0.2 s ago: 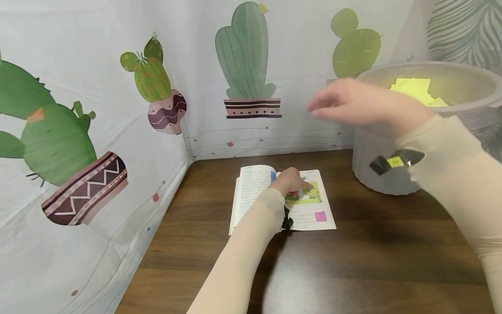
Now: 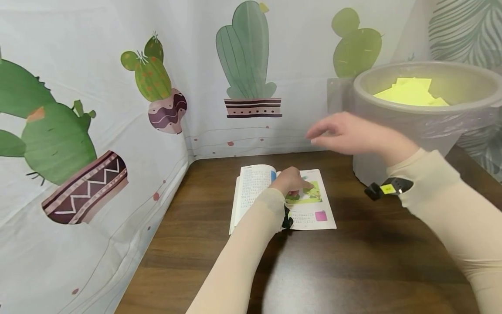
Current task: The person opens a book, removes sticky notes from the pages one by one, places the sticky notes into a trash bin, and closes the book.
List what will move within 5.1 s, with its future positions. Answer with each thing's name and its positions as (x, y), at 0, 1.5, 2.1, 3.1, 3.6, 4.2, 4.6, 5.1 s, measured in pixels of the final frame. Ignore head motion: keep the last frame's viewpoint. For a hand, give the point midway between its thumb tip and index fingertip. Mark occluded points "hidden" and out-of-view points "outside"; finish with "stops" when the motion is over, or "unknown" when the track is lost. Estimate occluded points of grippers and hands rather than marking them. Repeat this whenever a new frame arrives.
left hand: (300, 187) (298, 186) (300, 186) (286, 198) stops
right hand: (304, 140) (308, 186) (310, 189) (310, 190) (308, 191) (311, 183) (314, 175) (312, 168)

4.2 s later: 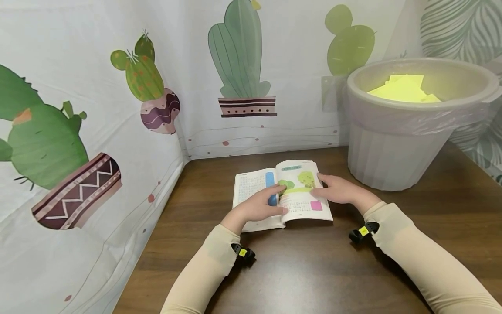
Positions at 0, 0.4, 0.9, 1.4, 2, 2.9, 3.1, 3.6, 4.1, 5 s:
purple paperback book: (282, 196) (283, 194) (284, 192) (280, 191) (267, 195) (260, 194) (259, 196) (259, 200) stops
left hand: (281, 197) (282, 197) (283, 195) (279, 195) (262, 183) (238, 176) (232, 174) (233, 177) (237, 179) (243, 174)
right hand: (306, 181) (310, 173) (307, 167) (298, 169) (268, 175) (246, 203) (248, 210) (252, 216) (252, 215) (263, 190)

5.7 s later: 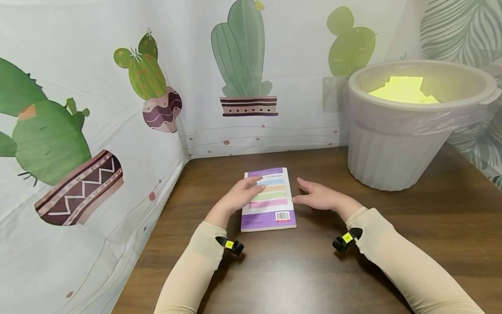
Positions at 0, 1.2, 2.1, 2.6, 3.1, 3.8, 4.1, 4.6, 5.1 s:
purple paperback book: (268, 199) (280, 195) (283, 192) (287, 191) (310, 170) (330, 173) (315, 178) (295, 205) (285, 205)
left hand: (258, 182) (267, 186) (271, 188) (270, 187) (271, 185) (263, 179) (260, 177) (257, 180) (253, 183)
right hand: (290, 188) (292, 178) (287, 183) (293, 179) (313, 157) (309, 154) (295, 164) (269, 191) (257, 195)

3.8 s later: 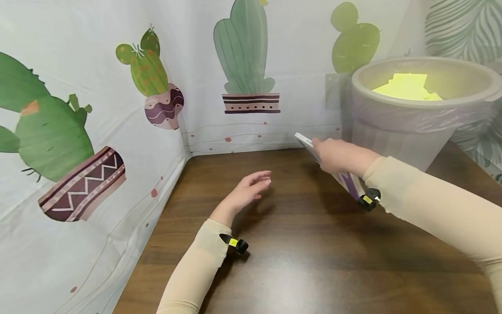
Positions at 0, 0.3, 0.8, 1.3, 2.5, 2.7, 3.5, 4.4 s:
purple paperback book: (333, 170) (317, 175) (297, 202) (286, 202) stops
left hand: (265, 176) (262, 175) (259, 177) (255, 180) (259, 181) stops
right hand: (312, 151) (298, 162) (271, 188) (259, 193) (256, 199) stops

